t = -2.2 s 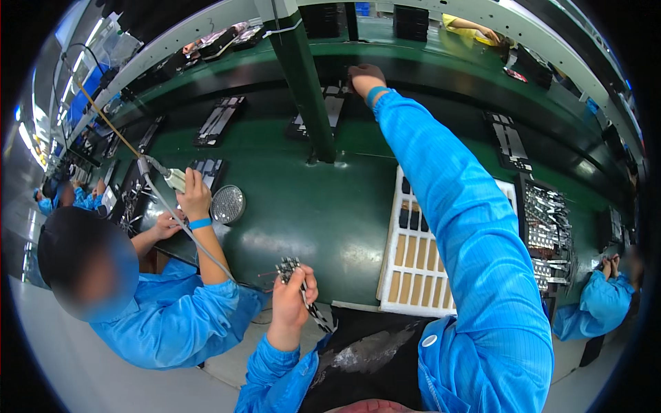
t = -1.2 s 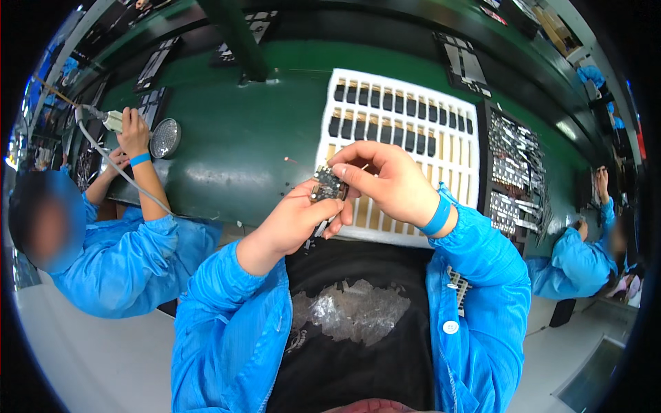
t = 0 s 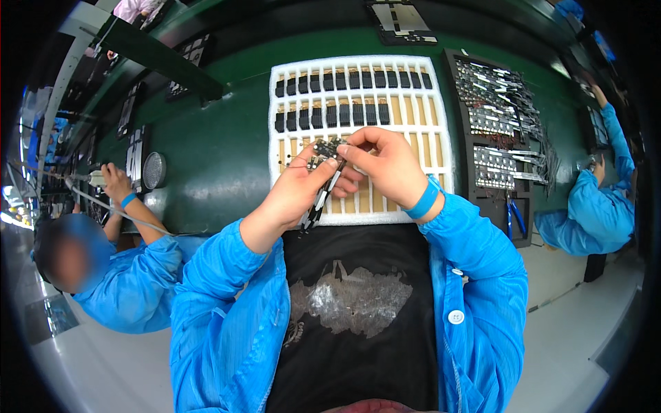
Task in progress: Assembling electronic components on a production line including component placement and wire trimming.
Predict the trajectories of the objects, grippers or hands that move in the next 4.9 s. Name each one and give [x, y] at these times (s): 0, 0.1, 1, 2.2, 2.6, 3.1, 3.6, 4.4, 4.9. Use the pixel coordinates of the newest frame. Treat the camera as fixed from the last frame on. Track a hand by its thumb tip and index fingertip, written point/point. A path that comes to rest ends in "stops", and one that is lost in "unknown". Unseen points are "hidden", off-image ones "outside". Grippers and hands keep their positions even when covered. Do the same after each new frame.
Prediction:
bunch of small circuit boards with ribbon cables: [325, 154] [323, 156] [306, 164] [315, 169] [316, 170] [318, 170] [318, 170] [310, 161] [309, 158]
black speaker module: hidden hidden hidden hidden hidden hidden [359, 116] [380, 163] [374, 175]
small stack of black speaker modules: hidden hidden hidden [390, 110] [383, 98] [361, 116] stops
left hand: [335, 160]/[343, 155] [334, 158]/[343, 157] [311, 160]/[321, 163] [319, 167]/[330, 176] [322, 167]/[332, 177] [324, 168]/[334, 176] [325, 169]/[334, 177] [316, 157]/[328, 169] [320, 156]/[332, 167]
right hand: [344, 150]/[346, 150] [348, 147]/[349, 148] [388, 119]/[400, 114] [385, 110]/[401, 111] [383, 106]/[391, 101] [368, 121]/[364, 111] [365, 123]/[359, 113] [373, 147]/[361, 144] [368, 158]/[359, 159]

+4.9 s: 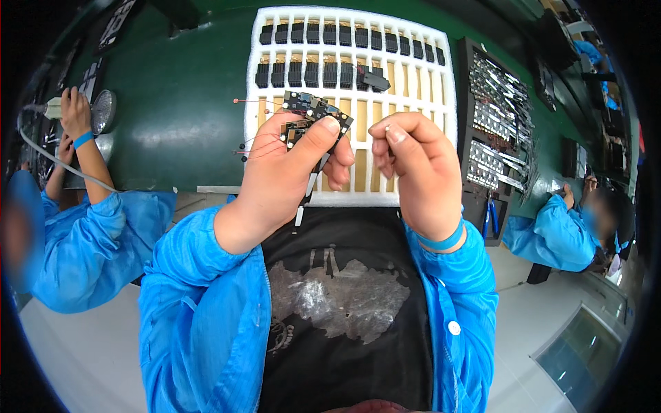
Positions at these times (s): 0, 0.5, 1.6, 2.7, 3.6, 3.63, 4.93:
bunch of small circuit boards with ribbon cables: [312, 116] [306, 122] [306, 134] [301, 123] [209, 121] [210, 118] [286, 138]
black speaker module: [391, 154] hidden [380, 169] [347, 168] hidden hidden hidden
left hand: [330, 116]/[338, 133] [332, 127]/[341, 134] [332, 137]/[340, 152] [326, 136]/[329, 138] [219, 120]/[230, 112] [220, 121]/[231, 111] [281, 124]/[318, 139]
right hand: [389, 133]/[376, 130] [363, 149]/[371, 139] [353, 161]/[358, 157] [339, 140]/[345, 153] outside outside [382, 90]/[382, 81]

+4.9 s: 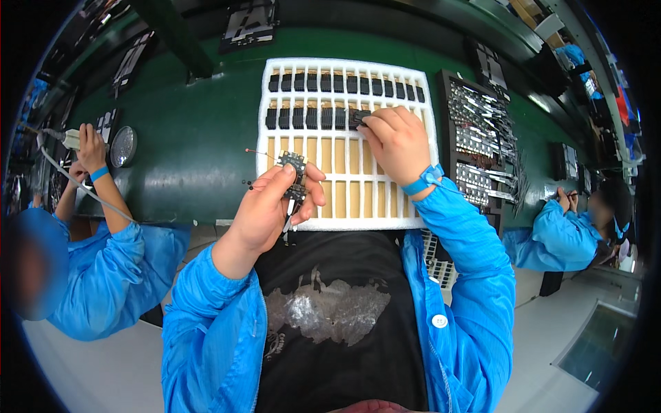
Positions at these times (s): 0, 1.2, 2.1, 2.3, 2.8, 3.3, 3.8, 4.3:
bunch of small circuit boards with ribbon cables: [293, 176] [339, 180] [337, 184] [338, 182] [336, 185] [335, 187] [333, 193] [340, 193]
black speaker module: [362, 119] [393, 191] [373, 195] [374, 196] [375, 197] [369, 198] [370, 202] [376, 203]
left hand: [289, 164]/[319, 175] [342, 173]/[359, 194] [341, 181]/[354, 201] [338, 176]/[353, 199] [340, 180]/[353, 206] [338, 180]/[350, 208] [337, 188]/[348, 214] [344, 190]/[350, 219]
right hand: [370, 130]/[370, 122] [372, 190]/[374, 185] [364, 194]/[370, 191] [363, 192]/[369, 190] [355, 199]/[364, 194] [355, 199]/[362, 193] [353, 206]/[355, 201] [357, 204]/[362, 200]

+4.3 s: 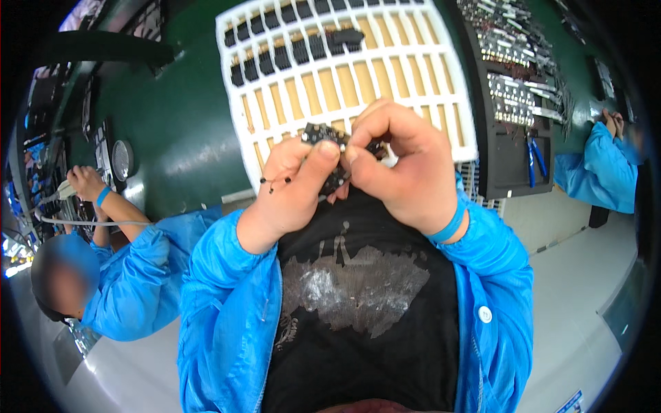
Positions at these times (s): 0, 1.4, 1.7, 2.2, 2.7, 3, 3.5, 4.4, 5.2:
bunch of small circuit boards with ribbon cables: [325, 145] [325, 146] [314, 137] [285, 131] [303, 139] [291, 115] [313, 133] [324, 145] [294, 114]
black speaker module: [377, 148] [443, 59] outside outside hidden hidden hidden hidden hidden
left hand: [328, 141]/[350, 173] [340, 166]/[364, 142] [330, 153]/[348, 136] [290, 138]/[296, 101] [306, 144]/[317, 115] [271, 99]/[308, 83] [259, 126]/[316, 77] [288, 134]/[325, 82] [286, 106]/[329, 114]
right hand: [353, 154]/[356, 147] [443, 2]/[451, 30] unknown

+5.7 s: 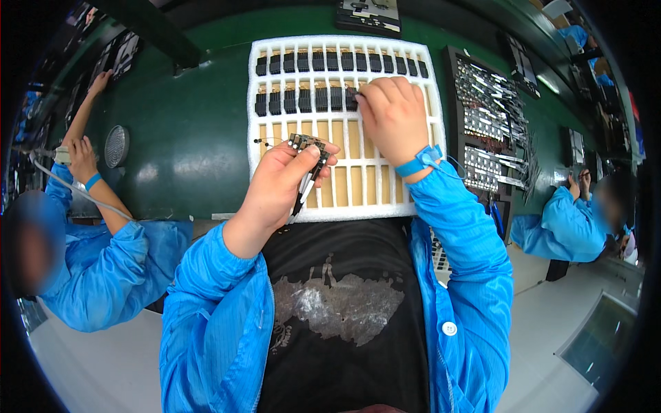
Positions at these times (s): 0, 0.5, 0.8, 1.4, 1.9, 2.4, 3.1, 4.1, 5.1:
bunch of small circuit boards with ribbon cables: [309, 148] [317, 150] [321, 150] [324, 155] [320, 157] [321, 156] [321, 154] [311, 143] [275, 133]
small circuit board with ribbon cable: hidden hidden hidden hidden hidden hidden hidden [422, 119] [483, 53]
black speaker module: [362, 97] [386, 157] [385, 167] [382, 188] [380, 184] [380, 182] [373, 183] hidden hidden
left hand: [315, 146]/[333, 149] [329, 154]/[339, 154] [335, 158]/[342, 156] [347, 164]/[345, 162] [347, 165]/[342, 163] [345, 162]/[344, 161] [347, 162]/[343, 158] [303, 131]/[326, 146] [266, 132]/[287, 135]
right hand: [366, 100]/[364, 92] [389, 143]/[377, 138] [383, 161]/[377, 165] [368, 181]/[372, 175] [371, 180]/[371, 175] [365, 180]/[370, 176] [355, 183]/[364, 177] [436, 114]/[425, 123] [493, 39]/[488, 40]

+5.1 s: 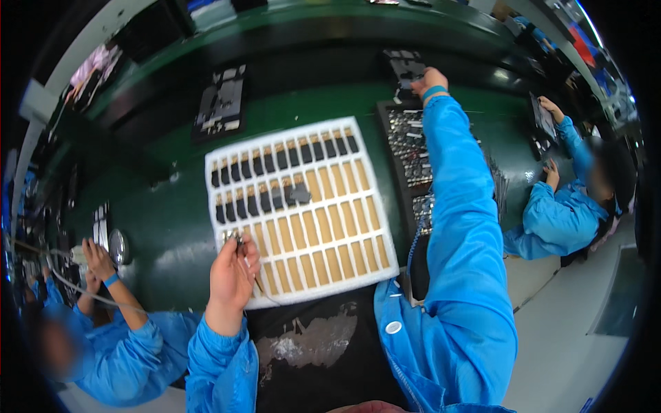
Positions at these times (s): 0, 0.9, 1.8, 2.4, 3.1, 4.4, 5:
bunch of small circuit boards with ribbon cables: [237, 241] [252, 260] [265, 255] [267, 263] [268, 266] [274, 264] [261, 259]
small circuit board with ribbon cable: hidden hidden [281, 253] [286, 262] [289, 265] stops
black speaker module: hidden [297, 189] [326, 259] [324, 270] hidden [322, 271] [319, 283]
left hand: [230, 241]/[246, 240] [254, 259]/[271, 258] [278, 256]/[282, 252] [285, 266]/[287, 264] [287, 269]/[286, 268] [292, 269]/[298, 264] [281, 269]/[286, 268]
right hand: [419, 65]/[416, 67] [305, 196]/[304, 192] [313, 262]/[307, 262] [310, 274]/[308, 277] [307, 272]/[305, 279] [308, 272]/[314, 272] [305, 269]/[311, 274]

